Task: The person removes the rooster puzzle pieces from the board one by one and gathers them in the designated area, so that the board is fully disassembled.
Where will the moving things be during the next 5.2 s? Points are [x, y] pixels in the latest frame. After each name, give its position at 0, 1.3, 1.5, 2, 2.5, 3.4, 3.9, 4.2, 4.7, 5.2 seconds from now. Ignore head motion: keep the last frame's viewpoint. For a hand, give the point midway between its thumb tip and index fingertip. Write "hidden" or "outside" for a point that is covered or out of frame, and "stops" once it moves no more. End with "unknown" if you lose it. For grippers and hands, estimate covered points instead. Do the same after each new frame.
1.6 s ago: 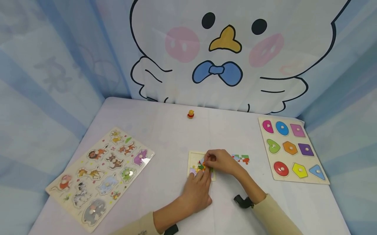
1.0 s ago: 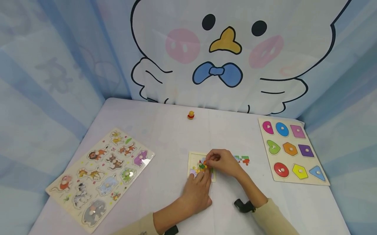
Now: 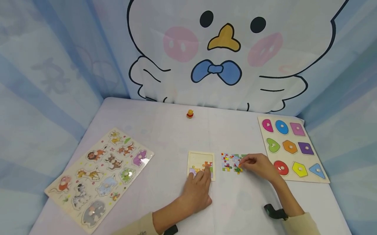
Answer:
orange jigsaw piece: [208, 165] [208, 165] [208, 165] [208, 165] [207, 165] [207, 165] [208, 166] [208, 166] [208, 166] [221, 158]
right hand: [241, 164] [240, 165] [240, 164] [225, 162] [212, 162] [213, 163] [214, 164] [213, 164] [213, 165] [227, 159]

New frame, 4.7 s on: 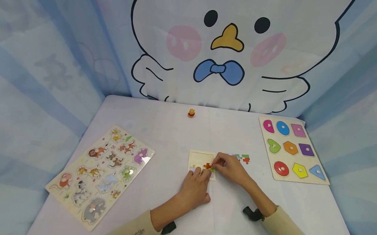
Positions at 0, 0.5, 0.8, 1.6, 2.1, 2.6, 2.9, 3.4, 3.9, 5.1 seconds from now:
orange jigsaw piece: [209, 166] [222, 158] [241, 161] [248, 168] stops
right hand: [214, 165] [228, 158] [247, 160] [252, 165] [251, 165] [251, 165] [253, 164] [231, 159] [205, 162] [198, 168]

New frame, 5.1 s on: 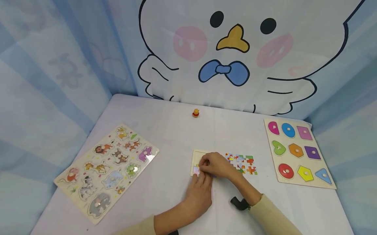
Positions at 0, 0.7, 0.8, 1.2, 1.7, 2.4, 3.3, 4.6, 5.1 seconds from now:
purple corner jigsaw piece: [196, 170] [196, 169] [196, 169] [196, 169] [196, 169] [196, 170] [205, 163] [230, 178] [230, 178]
right hand: [202, 167] [202, 167] [202, 167] [202, 167] [202, 167] [201, 167] [209, 161] [235, 176] [234, 176]

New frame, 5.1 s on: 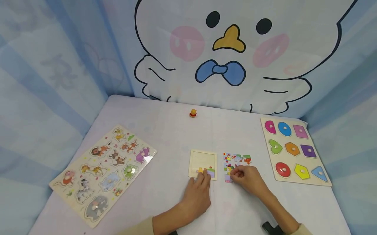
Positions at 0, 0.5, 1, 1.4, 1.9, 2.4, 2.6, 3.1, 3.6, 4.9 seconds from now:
yellow and purple jigsaw piece: [201, 170] [201, 170] [201, 170] [202, 172] [201, 171] [201, 171] [201, 171] [201, 171] [201, 171] [211, 163]
left hand: [209, 184] [208, 185] [207, 187] [207, 189] stops
right hand: [232, 175] [232, 175] [212, 167] [206, 168] [206, 169] [208, 168] [208, 169] [208, 169] [208, 169] [216, 160]

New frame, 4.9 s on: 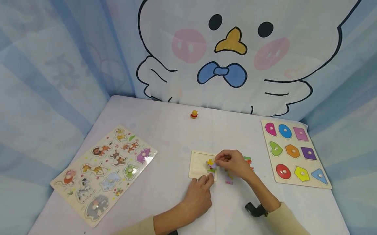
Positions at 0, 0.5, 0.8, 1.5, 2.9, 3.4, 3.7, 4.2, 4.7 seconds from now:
yellow and purple jigsaw piece: [211, 164] [234, 173] [239, 180] stops
left hand: [207, 193] [206, 192] [207, 194] [206, 193] [208, 184] [210, 184] [205, 183] [202, 182] [202, 182]
right hand: [217, 161] [240, 172] [245, 177] [244, 178] [233, 172] [216, 171] stops

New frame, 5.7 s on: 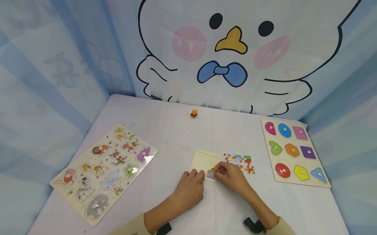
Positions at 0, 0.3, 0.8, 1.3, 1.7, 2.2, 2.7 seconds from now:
green and purple jigsaw piece: [211, 174] [212, 173] [242, 172] [254, 181] stops
right hand: [216, 172] [218, 171] [246, 170] [256, 178] stops

